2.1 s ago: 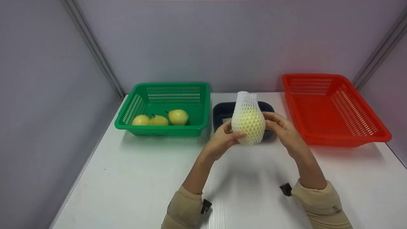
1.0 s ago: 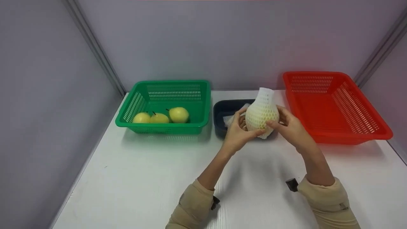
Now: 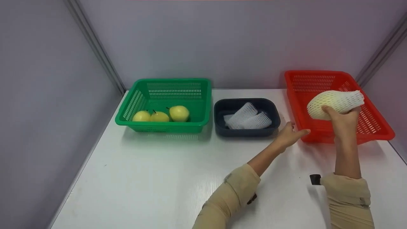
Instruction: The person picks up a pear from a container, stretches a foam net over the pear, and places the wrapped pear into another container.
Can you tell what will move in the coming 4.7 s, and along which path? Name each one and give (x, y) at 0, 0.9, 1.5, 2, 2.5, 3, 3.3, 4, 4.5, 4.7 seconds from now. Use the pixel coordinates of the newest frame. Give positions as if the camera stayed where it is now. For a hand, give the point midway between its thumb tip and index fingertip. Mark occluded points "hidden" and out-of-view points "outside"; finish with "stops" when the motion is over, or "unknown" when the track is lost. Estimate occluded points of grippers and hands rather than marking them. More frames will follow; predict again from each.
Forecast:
yellow pear in white foam net: (332, 104) (327, 109) (311, 117) (307, 121) stops
left hand: (302, 128) (303, 130) (298, 127) (298, 128) (298, 127) (298, 127) (298, 128) (288, 122) (250, 106) (236, 105)
right hand: (335, 100) (331, 106) (309, 113) (304, 122) (304, 123) (309, 114) (315, 110) (306, 109) (271, 110) (245, 112)

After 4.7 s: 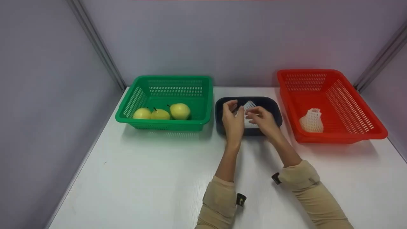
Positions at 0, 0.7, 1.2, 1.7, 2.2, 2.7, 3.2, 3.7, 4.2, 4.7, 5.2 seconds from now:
yellow pear: (180, 111) (180, 111) (180, 111) (180, 111) (184, 111) (185, 109) (187, 98) (195, 97) (208, 99) (228, 109) (241, 119)
left hand: (238, 104) (219, 106) (200, 95) (179, 102) (186, 105) (186, 105) (187, 94) (195, 92) (209, 96) (229, 107) (241, 114)
right hand: (247, 111) (215, 115) (204, 114) (206, 115) (205, 115) (205, 115) (205, 115) (206, 114) (220, 106) (231, 110) (245, 118)

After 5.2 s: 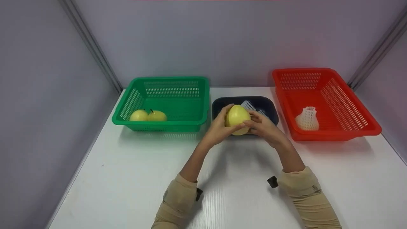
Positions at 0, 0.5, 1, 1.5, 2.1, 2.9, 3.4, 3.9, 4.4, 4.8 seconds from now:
yellow pear: (238, 119) (245, 129) (248, 137) (248, 144) (249, 149) (250, 154) stops
white foam net sleeve: (261, 114) (261, 114) (261, 114) (261, 114) (261, 114) (261, 114) (261, 114) (261, 114) (261, 114) (251, 121)
left hand: (237, 114) (242, 125) (246, 133) (249, 143) (247, 150) (247, 155) (246, 149) (227, 122) (215, 123) (215, 125)
right hand: (241, 117) (249, 126) (251, 134) (250, 145) (249, 150) (250, 154) (251, 152) (255, 140) (253, 120) (252, 117)

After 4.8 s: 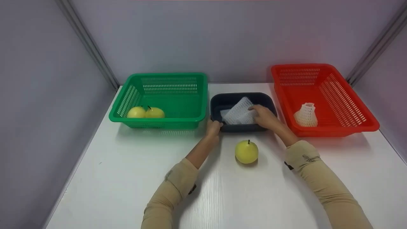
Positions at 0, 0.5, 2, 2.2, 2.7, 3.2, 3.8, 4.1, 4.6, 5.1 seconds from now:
white foam net sleeve: (250, 118) (250, 116) (251, 104) (252, 106) (258, 109) (260, 110) (260, 112) (260, 113) (256, 116) (251, 114)
right hand: (251, 113) (251, 118) (258, 101) (260, 105) (266, 108) (267, 109) (267, 110) (267, 112) (260, 118) (251, 126)

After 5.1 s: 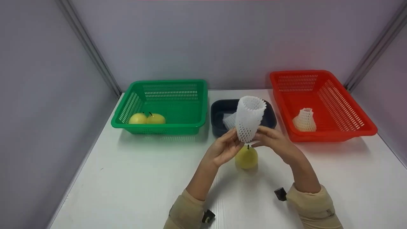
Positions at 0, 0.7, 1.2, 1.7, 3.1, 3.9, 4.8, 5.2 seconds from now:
white foam net sleeve: (249, 119) (248, 121) (251, 129) (246, 135) (249, 144) (248, 147) (247, 150) (247, 152)
left hand: (238, 127) (238, 127) (237, 135) (233, 141) (243, 146) (244, 153) (243, 151) (245, 154)
right hand: (250, 130) (259, 124) (263, 128) (257, 137) (252, 146) (249, 153) (247, 152) (250, 157)

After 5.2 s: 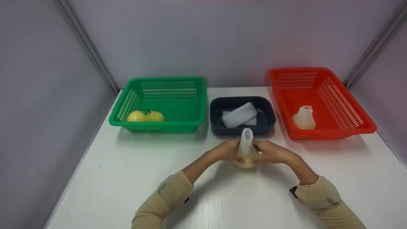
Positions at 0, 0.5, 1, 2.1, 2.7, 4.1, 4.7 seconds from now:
yellow pear: (247, 156) (247, 156) (246, 157) (249, 132) (250, 118) (242, 115) (245, 117)
white foam net sleeve: (247, 149) (247, 151) (247, 151) (250, 126) (250, 113) (242, 112) (244, 114)
left hand: (244, 152) (245, 157) (244, 154) (242, 128) (239, 116) (227, 113) (232, 114)
right hand: (249, 154) (251, 155) (250, 154) (257, 129) (257, 114) stops

